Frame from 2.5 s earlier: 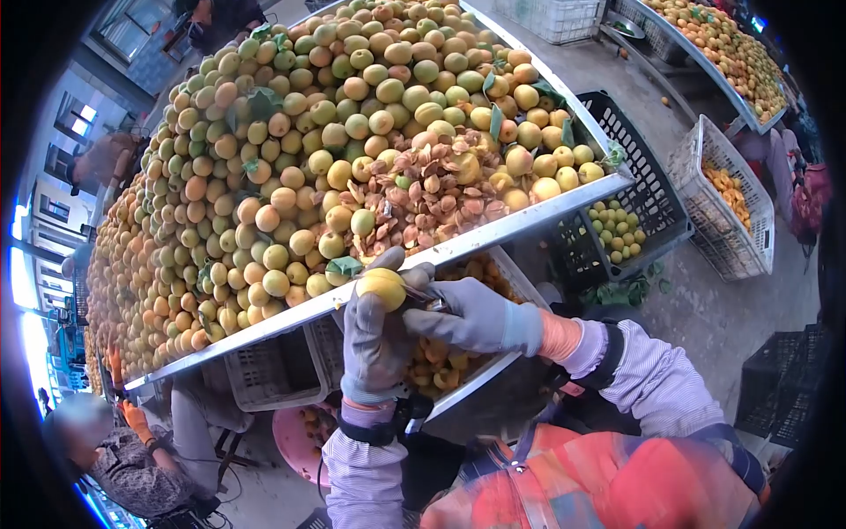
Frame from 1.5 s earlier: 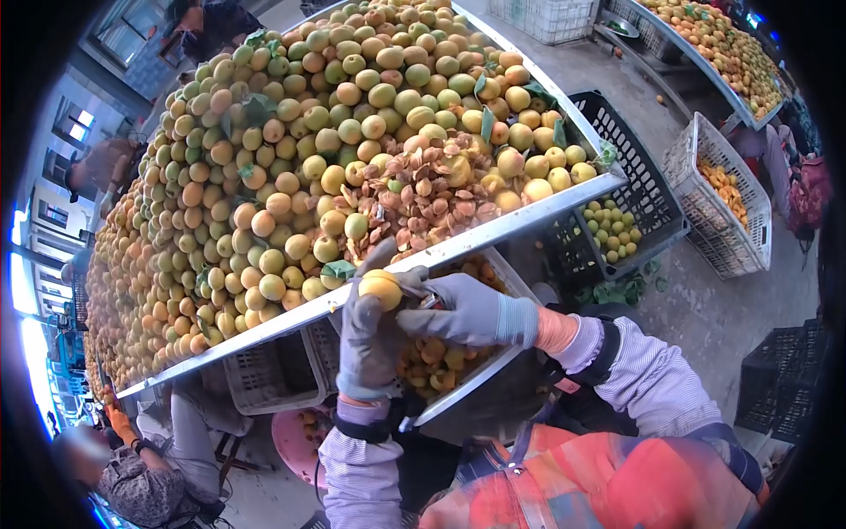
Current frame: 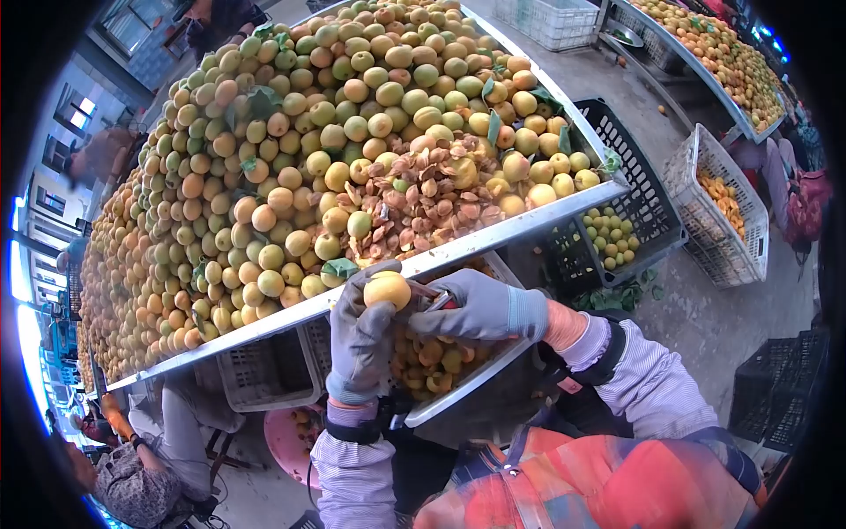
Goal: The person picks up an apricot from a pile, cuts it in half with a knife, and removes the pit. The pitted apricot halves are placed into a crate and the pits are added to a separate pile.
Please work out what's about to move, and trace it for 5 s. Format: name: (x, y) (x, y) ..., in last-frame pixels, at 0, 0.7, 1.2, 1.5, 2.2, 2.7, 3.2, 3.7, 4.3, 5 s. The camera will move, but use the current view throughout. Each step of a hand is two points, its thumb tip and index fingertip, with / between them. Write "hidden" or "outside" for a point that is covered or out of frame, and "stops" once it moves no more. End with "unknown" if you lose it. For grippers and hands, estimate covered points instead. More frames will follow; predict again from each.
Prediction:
red-handled knife with scoop end: (440, 298) (454, 301) (441, 300) (448, 295) (445, 256) (438, 252) (431, 256) (394, 274) (448, 261) (432, 252)
yellow apricot: (386, 291) (402, 297) (405, 290) (414, 291) (418, 290) (419, 289) (404, 288) (416, 283) (431, 275) (457, 296)
left hand: (385, 306)/(392, 268) (403, 309)/(408, 278) (399, 302)/(411, 271) (416, 272)/(429, 263) (457, 312)/(428, 270) (443, 298)/(414, 264) (410, 287)/(411, 266) (381, 279)/(394, 264) (393, 291)/(388, 267) (420, 292)/(407, 270)
right hand: (416, 325)/(414, 324) (432, 325)/(436, 318) (424, 321)/(415, 302) (433, 320)/(429, 296) (413, 266)/(426, 270) (411, 250)/(406, 265) (397, 251)/(395, 272) (366, 274)/(379, 264) (432, 229)/(415, 270) (406, 252)/(411, 260)

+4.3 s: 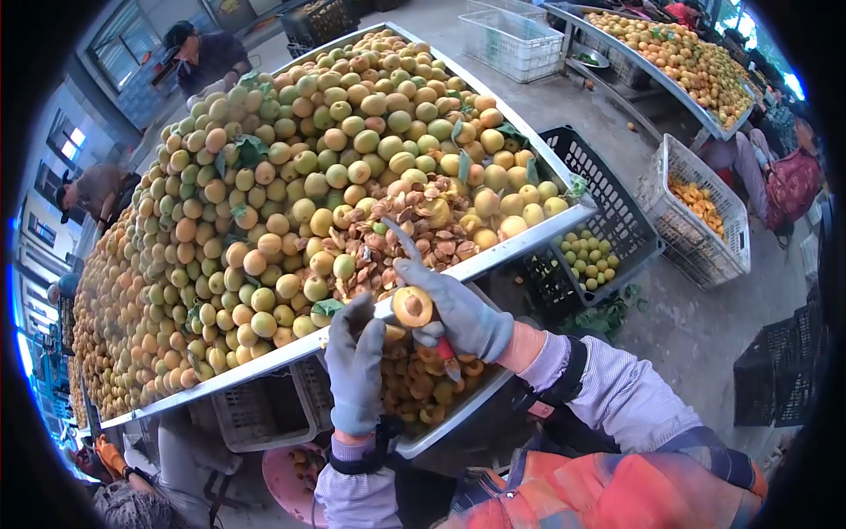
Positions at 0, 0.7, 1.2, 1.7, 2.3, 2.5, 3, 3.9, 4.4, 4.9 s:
red-handled knife with scoop end: (426, 294) (411, 287) (479, 235) (478, 241) (441, 268) (469, 250) (476, 242) (452, 269) (441, 273) (431, 278)
yellow apricot: (411, 307) (437, 324) (454, 336) (453, 341) (441, 342) (446, 340) (426, 328) hidden hidden hidden
left hand: (378, 324)/(372, 303) (403, 323)/(389, 304) (462, 338)/(460, 316) (461, 340)/(456, 321) (457, 342)/(452, 323) (454, 336)/(448, 316) (425, 322)/(427, 303) (320, 244)/(310, 221) (329, 234)/(312, 211) (322, 242)/(309, 215)
right hand: (409, 265)/(396, 303) (387, 288)/(393, 295) (447, 223)/(446, 237) (440, 231)/(440, 242) (411, 272)/(410, 265) (444, 226)/(432, 245) (471, 199)/(455, 218) (435, 242)/(415, 266) (417, 269)/(416, 291) (407, 276)/(407, 295)

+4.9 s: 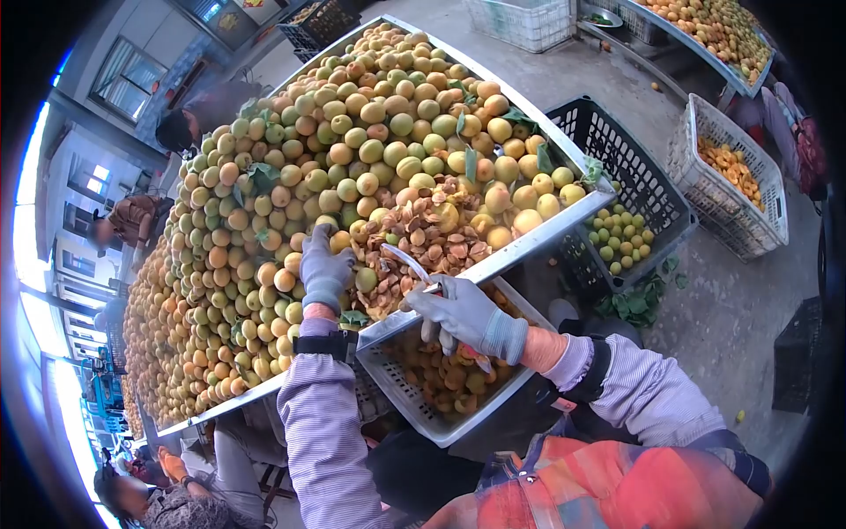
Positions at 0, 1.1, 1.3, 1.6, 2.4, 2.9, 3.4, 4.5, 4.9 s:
red-handled knife with scoop end: (436, 291) (444, 282) (437, 294) (434, 307) (438, 309) (436, 316) (436, 323) (435, 338) (443, 307)
yellow apricot: (340, 242) (382, 315) (388, 318) (397, 323) (390, 324) (402, 327) (404, 329) (413, 343) (382, 327)
left hand: (343, 255)/(327, 232) (372, 331)/(378, 299) (376, 333)/(386, 304) (389, 333)/(400, 308) (369, 332)/(393, 303) (401, 332)/(401, 306) (396, 332)/(406, 313) (386, 332)/(418, 327) (358, 329)/(393, 309)
right hand: (410, 294)/(417, 306) (408, 293)/(412, 295) (408, 302)/(412, 296) (406, 322)/(406, 312) (415, 324)/(409, 298) (432, 327)/(406, 285) (435, 335)/(410, 291) (430, 362)/(398, 318) (424, 327)/(417, 309)

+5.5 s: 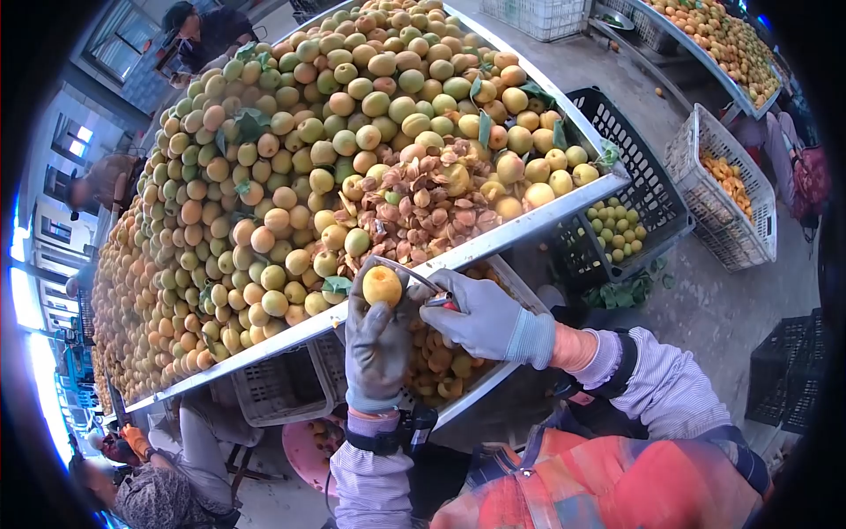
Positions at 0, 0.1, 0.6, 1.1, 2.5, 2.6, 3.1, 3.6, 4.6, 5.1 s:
red-handled knife with scoop end: (447, 300) (447, 302) (436, 314) (439, 312) (427, 319) (426, 315) (431, 312) (431, 316) (460, 292) (444, 281)
yellow apricot: (382, 287) (379, 287) (387, 288) (393, 285) (394, 294) (392, 292) (403, 290) (406, 299) (396, 301) (417, 301)
left hand: (383, 310)/(371, 263) (385, 310)/(371, 263) (395, 305)/(375, 266) (400, 298)/(384, 263) (387, 297)/(398, 277) (395, 296)/(390, 272) (396, 291)/(408, 285) (400, 291)/(408, 289) (395, 302)/(389, 284) (424, 306)/(425, 298)
right hand: (425, 317)/(422, 301) (425, 319)/(423, 304) (417, 326)/(416, 305) (415, 329)/(414, 319) (409, 325)/(409, 300) (409, 325)/(405, 299) (417, 324)/(420, 299) (423, 328)/(422, 305) (429, 280)/(427, 297) (418, 280)/(418, 290)

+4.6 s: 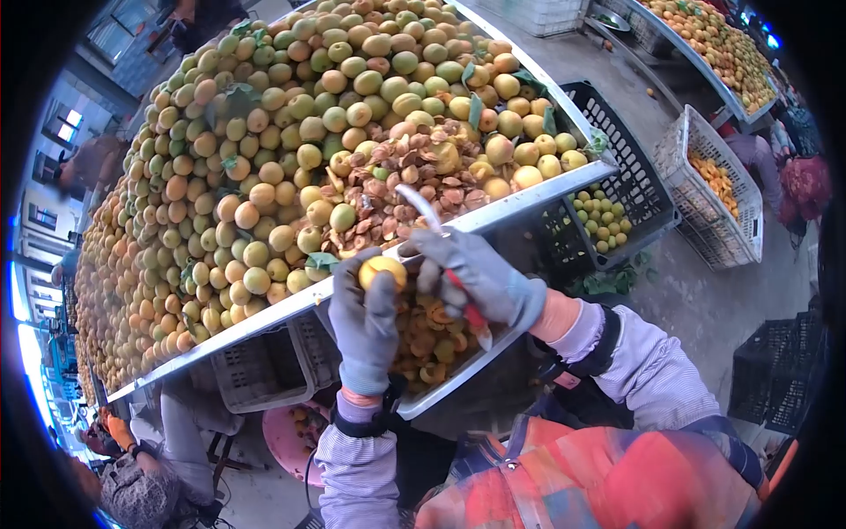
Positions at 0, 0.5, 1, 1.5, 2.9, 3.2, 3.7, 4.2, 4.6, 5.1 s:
red-handled knife with scoop end: (448, 264) (431, 257) (424, 257) (413, 280) (417, 272) (417, 287) (446, 260) (471, 229) (477, 224) (456, 220)
yellow apricot: (382, 274) (403, 276) hidden hidden (399, 281) (402, 297) (372, 295) (383, 296) (440, 318) (451, 323)
left hand: (382, 273)/(376, 257) (411, 279)/(412, 273) (402, 274)/(408, 273) (380, 278)/(404, 277) (414, 302)/(401, 277) (443, 317)/(434, 291) (357, 283)/(399, 278) (351, 272)/(407, 278) (410, 284)/(462, 315) (420, 289)/(466, 312)
right hand: (417, 250)/(413, 270) (405, 255)/(404, 266) (390, 256)/(404, 265) (383, 279)/(408, 279) (387, 293)/(411, 272) (394, 309)/(404, 277) (410, 286)/(407, 275) (437, 232)/(422, 245) (466, 178)/(432, 228) (438, 176)/(419, 229)

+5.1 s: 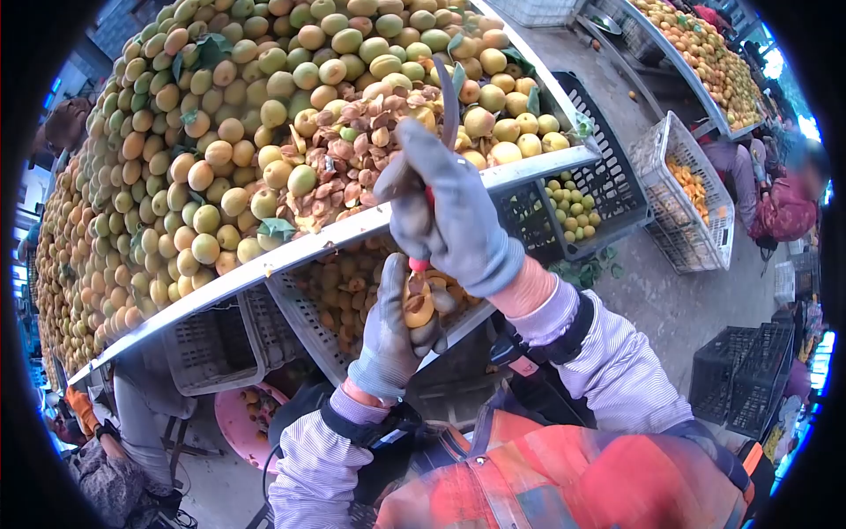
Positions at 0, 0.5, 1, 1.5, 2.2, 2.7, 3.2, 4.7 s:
red-handled knife with scoop end: (435, 183) (431, 197) (453, 185) (498, 155) (516, 149) (516, 152) (495, 165) (404, 229)
yellow apricot: (416, 303) (413, 299) (411, 271) (304, 186) hidden hidden hidden hidden
pale yellow-green apricot: hidden hidden hidden hidden hidden (287, 81) (272, 97) (323, 210)
left hand: (384, 263)/(434, 292) (379, 252)/(439, 295) (379, 241)/(439, 258) (306, 155)/(323, 162) (352, 235)/(338, 213) (287, 89)/(273, 68) (283, 102)/(264, 86) (340, 230)/(311, 173)
right hand: (419, 130)/(390, 190) (413, 139)/(392, 189) (464, 116)/(430, 147) (513, 94)/(473, 120) (517, 98)/(484, 120) (512, 103)/(479, 127) (487, 114)/(452, 145) (364, 238)/(364, 244)

